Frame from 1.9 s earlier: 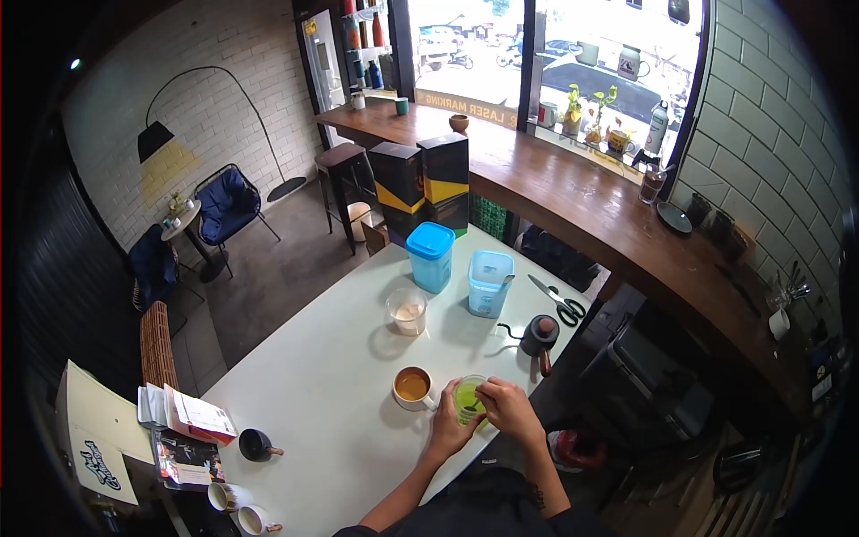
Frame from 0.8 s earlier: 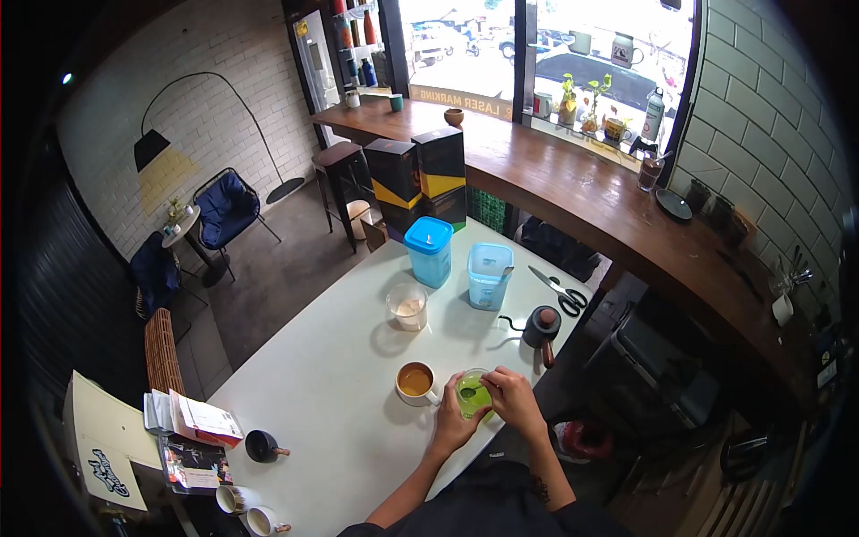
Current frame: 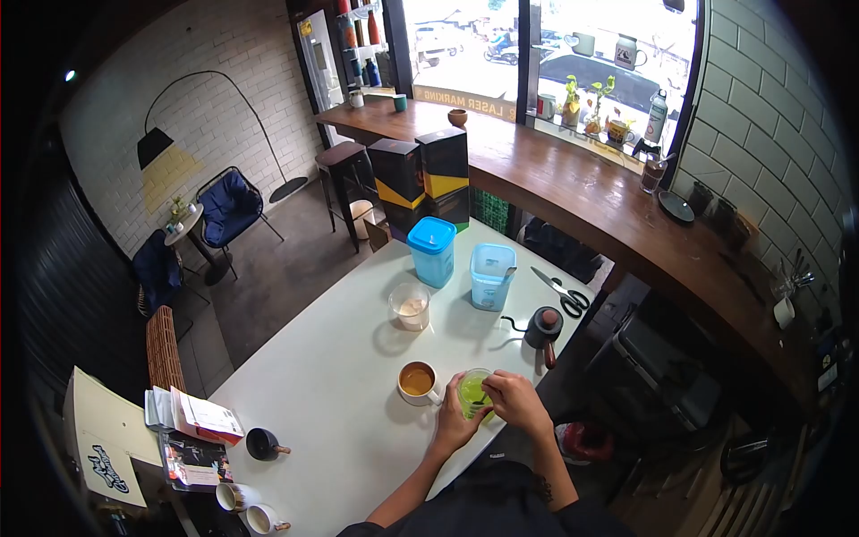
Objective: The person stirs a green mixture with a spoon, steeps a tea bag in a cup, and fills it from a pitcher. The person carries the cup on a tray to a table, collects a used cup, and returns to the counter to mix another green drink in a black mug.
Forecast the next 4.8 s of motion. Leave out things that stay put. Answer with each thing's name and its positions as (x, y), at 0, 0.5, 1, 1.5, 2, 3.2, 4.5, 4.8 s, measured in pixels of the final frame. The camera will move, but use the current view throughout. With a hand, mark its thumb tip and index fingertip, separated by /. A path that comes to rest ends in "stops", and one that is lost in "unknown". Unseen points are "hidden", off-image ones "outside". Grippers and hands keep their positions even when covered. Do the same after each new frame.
left hand: (491, 408)/(461, 374) (488, 408)/(461, 374) (490, 407)/(461, 373) (489, 407)/(460, 373) (489, 407)/(460, 373) (492, 407)/(459, 373) (437, 389)/(411, 362) (439, 397)/(417, 368)
right hand: (488, 390)/(485, 388) (486, 387)/(486, 384) (490, 383)/(490, 379) (490, 383)/(491, 380) (489, 385)/(490, 383) (495, 383)/(500, 375) (492, 381)/(509, 396) (495, 380)/(507, 396)

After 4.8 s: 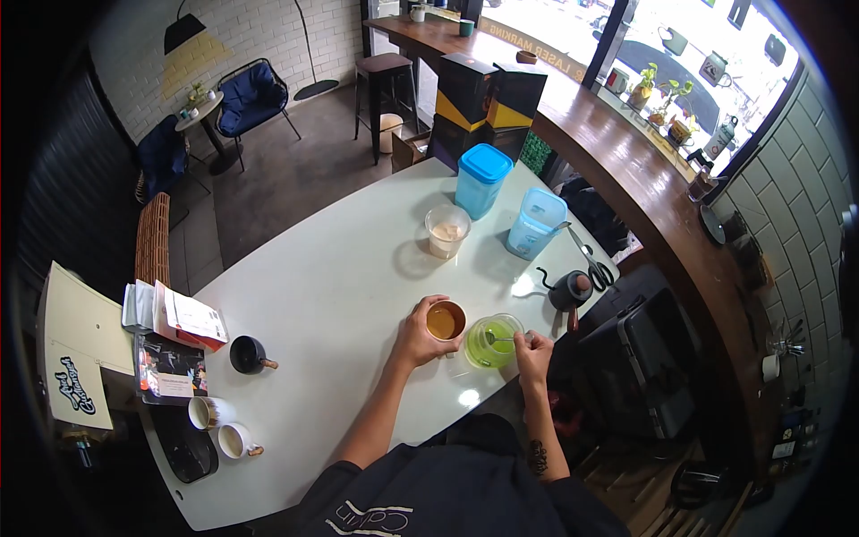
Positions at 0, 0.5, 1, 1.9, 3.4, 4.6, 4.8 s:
small metal spoon: (501, 340) (538, 323) (512, 338) (503, 327) (482, 317) (443, 317) (415, 321)
clear glass jug of green mixture: (494, 342) (533, 322) (507, 336) (499, 324) (476, 319) (435, 318) (411, 324)
white cup with brown interior: (444, 322) (441, 347) (434, 357) (437, 359) (433, 344) (399, 347) (380, 355)
left hand: (460, 337)/(443, 300) (458, 362)/(439, 326) (453, 370)/(435, 334) (454, 372)/(436, 336) (455, 353)/(430, 321) (421, 356)/(395, 324) (403, 364)/(377, 332)
right hand: (516, 332)/(525, 351) (555, 323)/(572, 341) (527, 338)/(547, 354) (517, 328)/(540, 342) (481, 320)/(504, 317) (444, 311)/(468, 309) (417, 311)/(444, 310)

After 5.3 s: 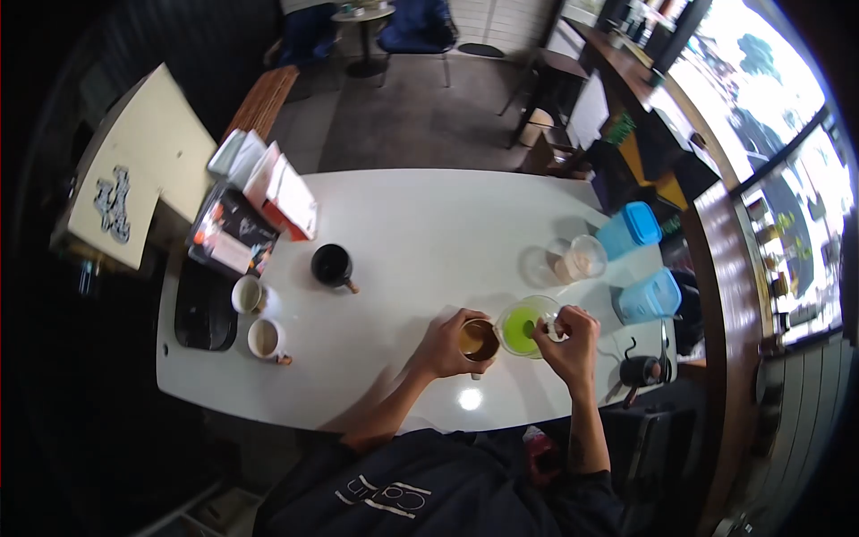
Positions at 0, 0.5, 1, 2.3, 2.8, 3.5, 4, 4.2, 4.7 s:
small metal spoon: (537, 330) (568, 331) (575, 332) (577, 336) (592, 348) (583, 374) stops
clear glass jug of green mixture: (529, 328) (560, 331) (569, 331) (573, 333) (587, 348) (575, 373) stops
white cup with brown interior: (476, 341) (494, 340) (517, 344) (526, 345) (527, 344) (523, 351) (523, 354) (522, 352) (526, 344)
left hand: (493, 361)/(485, 319) (510, 361)/(502, 318) (530, 367)/(524, 327) (542, 365)/(535, 324) (541, 366)/(537, 326) (537, 373)/(535, 335) (538, 373)/(538, 336) (536, 374)/(537, 335) (540, 367)/(546, 324)
right hand: (540, 325)/(561, 335) (568, 331)/(590, 342) (578, 332)/(596, 335) (575, 347)/(591, 335) (607, 341)/(613, 354) (599, 373)/(597, 390) (598, 376)/(597, 397) stops

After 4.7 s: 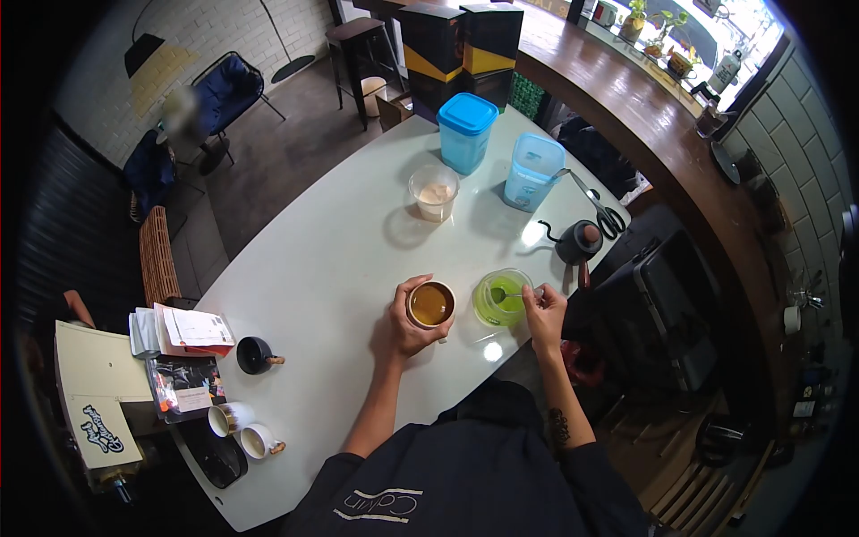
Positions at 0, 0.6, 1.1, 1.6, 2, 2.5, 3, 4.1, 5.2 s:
white cup with brown interior: (429, 306) (432, 304) (437, 307) (437, 307) (437, 307) (437, 307) (437, 307) (442, 317) (685, 506)
left hand: (452, 320)/(426, 280) (449, 323)/(423, 274) (559, 346)/(558, 340) (624, 528)/(616, 528) outside (642, 535)/(642, 531) (607, 460)/(607, 457) (450, 331)/(453, 336) (678, 506)/(668, 510)
right hand: (525, 286)/(533, 306) (559, 341)/(574, 341) (599, 474)/(595, 478) outside outside outside (626, 515)/(628, 516) (607, 479)/(609, 481) outside

